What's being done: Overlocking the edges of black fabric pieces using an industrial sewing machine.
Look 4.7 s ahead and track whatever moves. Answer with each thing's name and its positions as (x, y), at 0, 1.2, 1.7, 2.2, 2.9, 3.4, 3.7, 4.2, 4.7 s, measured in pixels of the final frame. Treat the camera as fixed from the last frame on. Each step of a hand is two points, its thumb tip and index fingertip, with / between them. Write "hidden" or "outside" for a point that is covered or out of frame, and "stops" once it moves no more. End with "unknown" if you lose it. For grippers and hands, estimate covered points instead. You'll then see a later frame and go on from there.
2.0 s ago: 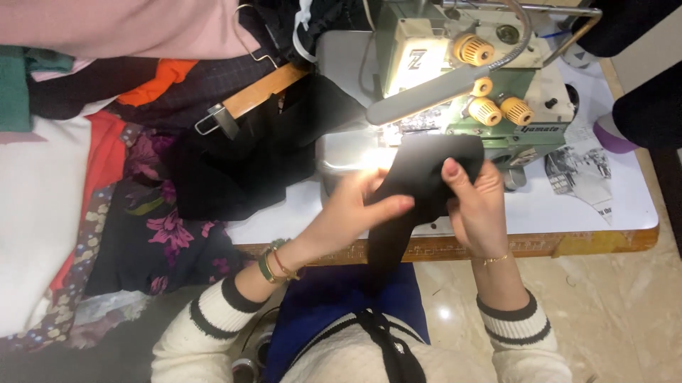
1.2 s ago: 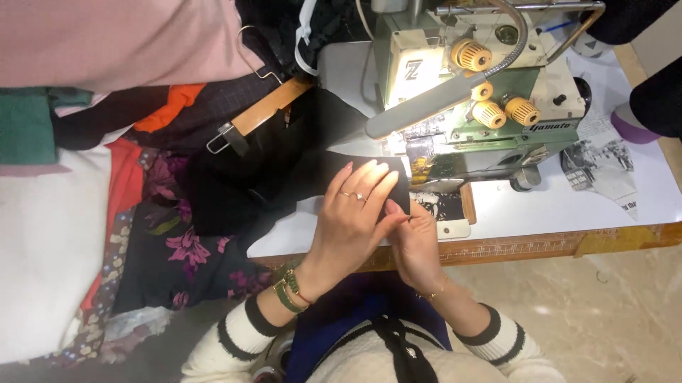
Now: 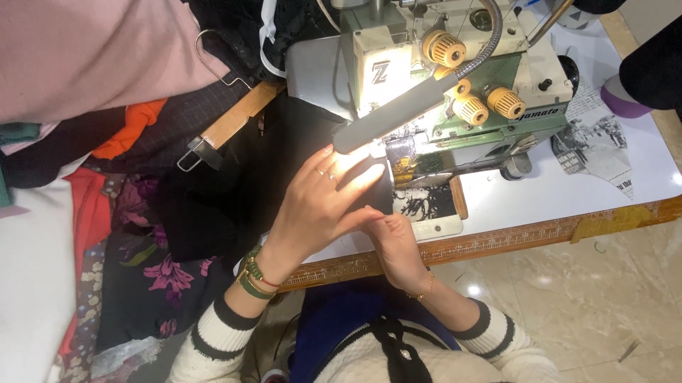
small black fabric piece: (346, 176) (307, 121) (310, 174) (315, 182) (336, 196) (355, 187) (354, 189) (353, 186) (328, 150)
left hand: (386, 214)/(381, 171) (377, 186)/(350, 142) (402, 200)/(354, 202) (407, 202)/(341, 173) (384, 213)/(353, 183) (391, 209)/(379, 167) (393, 209)/(379, 164) (391, 209)/(377, 172) (388, 207)/(370, 175)
right hand: (366, 207)/(341, 226) (362, 213)/(335, 216) (361, 223)/(359, 216) (338, 222)/(339, 225) (354, 227)/(352, 242) (366, 219)/(358, 237) (364, 219)/(356, 230) (364, 219)/(356, 235) (360, 212)/(342, 215)

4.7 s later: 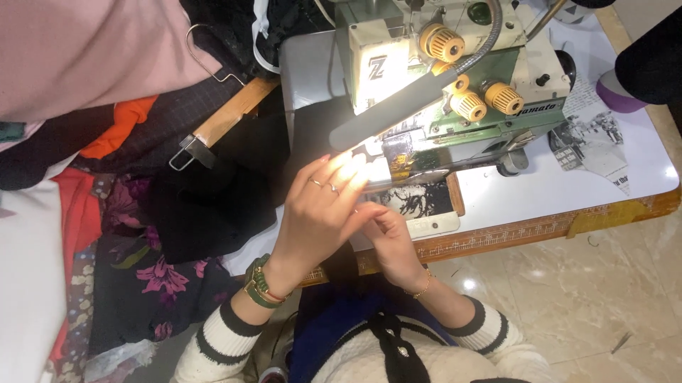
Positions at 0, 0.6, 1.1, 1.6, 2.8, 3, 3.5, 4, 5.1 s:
small black fabric piece: (325, 149) (308, 130) (343, 199) (367, 199) (335, 126) (330, 122) (333, 111) (332, 104) (331, 97)
left hand: (387, 206)/(368, 174) (369, 179)/(341, 147) (374, 224)/(360, 177) (390, 214)/(378, 159) (398, 215)/(373, 181) (392, 208)/(367, 175) (396, 223)/(377, 186) (388, 215)/(373, 188) (387, 222)/(378, 185)
right hand: (358, 211)/(340, 214) (352, 214)/(336, 200) (373, 232)/(364, 233) (396, 219)/(386, 220) (366, 213)/(358, 193) (365, 215)/(353, 229) (372, 208)/(359, 216) (371, 207)/(362, 210) (378, 194)/(370, 206)

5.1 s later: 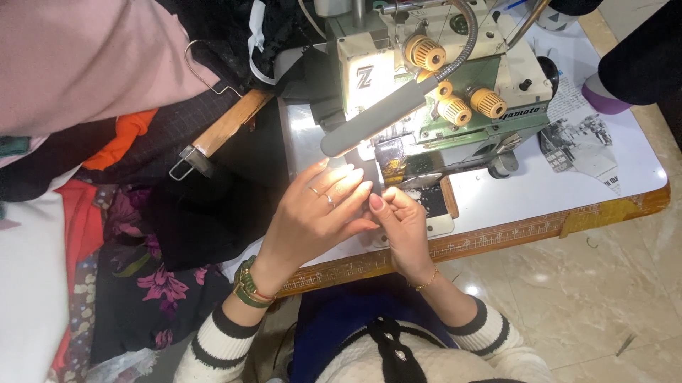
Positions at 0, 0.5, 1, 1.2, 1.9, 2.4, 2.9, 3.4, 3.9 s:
small black fabric piece: (325, 104) (324, 101) (323, 97) (323, 94) (319, 91) (318, 77) (228, 92) (238, 106) (238, 106)
left hand: (382, 223)/(372, 188) (381, 221)/(371, 179) (377, 215)/(360, 177) (375, 209)/(357, 175) (364, 178)/(343, 145) (341, 101)/(324, 65) (221, 98)/(189, 75) (266, 237)/(244, 199) (232, 198)/(239, 195)
right hand: (373, 197)/(365, 209) (386, 189)/(385, 197) (377, 196)/(378, 183) (379, 193)/(379, 181) (380, 193)/(387, 179) (394, 219)/(393, 206) (382, 220)/(379, 213) (381, 217)/(377, 212) (345, 246)/(334, 238)

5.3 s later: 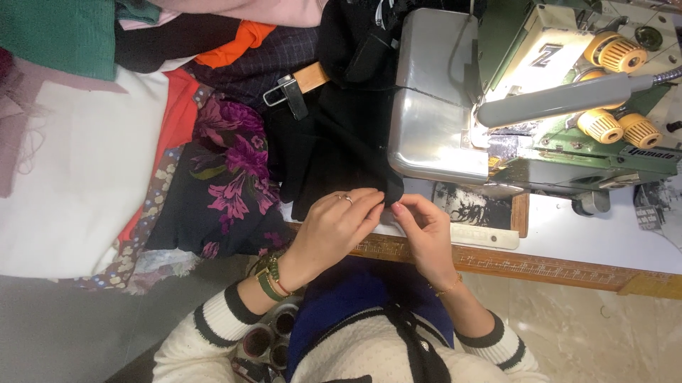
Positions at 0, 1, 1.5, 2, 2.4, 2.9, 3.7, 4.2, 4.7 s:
large black fabric piece: (341, 170) (268, 123) (415, 238) (457, 247) (443, 224) (423, 223) (448, 203) stops
left hand: (382, 208)/(384, 198) outside (358, 189)/(386, 186) (420, 235)/(430, 204) (364, 181)/(384, 156) (454, 219)/(437, 157) (473, 222)/(479, 169) (481, 216)/(480, 159) (478, 217)/(475, 163)
right hand: (396, 203)/(388, 201) (391, 214)/(395, 214) (436, 224)/(424, 199) (448, 245)/(452, 237) (475, 236)/(465, 231) (414, 227)/(404, 228) (400, 237)/(393, 244) (405, 232)/(399, 249) (409, 232)/(398, 245)

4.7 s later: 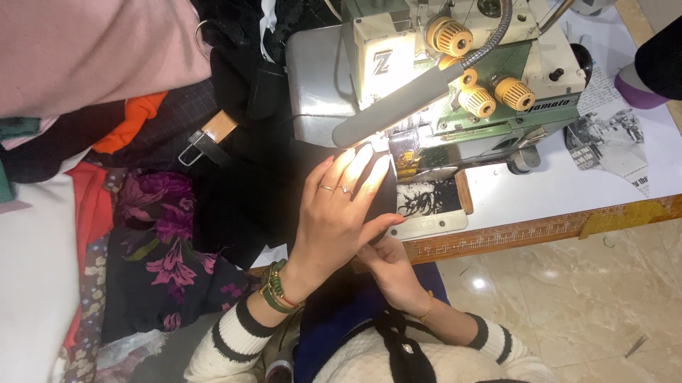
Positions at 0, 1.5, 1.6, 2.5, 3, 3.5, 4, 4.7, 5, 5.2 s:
large black fabric piece: (339, 223) (334, 202) (334, 201) (346, 199) (336, 175) (326, 149) (316, 132) (305, 121) (303, 115) (293, 107)
left hand: (405, 214)/(381, 165) (390, 214)/(380, 180) (392, 214)/(383, 178) (398, 218)/(383, 172) (399, 220)/(386, 179) (398, 222)/(386, 187) (402, 225)/(387, 187) (399, 234)/(384, 188) (395, 234)/(383, 185) (390, 214)/(372, 174)
right hand: (357, 243)/(351, 259) (374, 211)/(368, 217) (375, 208)/(368, 212) (385, 213)/(377, 222) (391, 216)/(384, 225) (395, 219)/(383, 228) (387, 204)/(366, 209) (388, 202)/(369, 206) (388, 198)/(364, 205) (382, 200)/(356, 206)

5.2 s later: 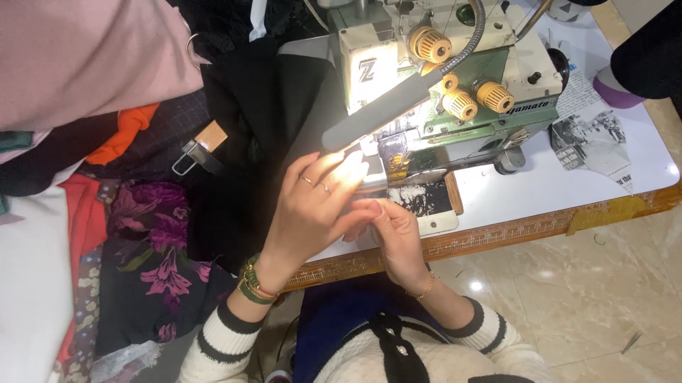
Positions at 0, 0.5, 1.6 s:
large black fabric piece: (282, 112) (260, 120) (251, 163)
left hand: (380, 214)/(362, 175) (370, 166)/(339, 133) (387, 226)/(362, 179)
right hand: (372, 201)/(348, 208) (360, 216)/(340, 217) (389, 222)/(381, 197)

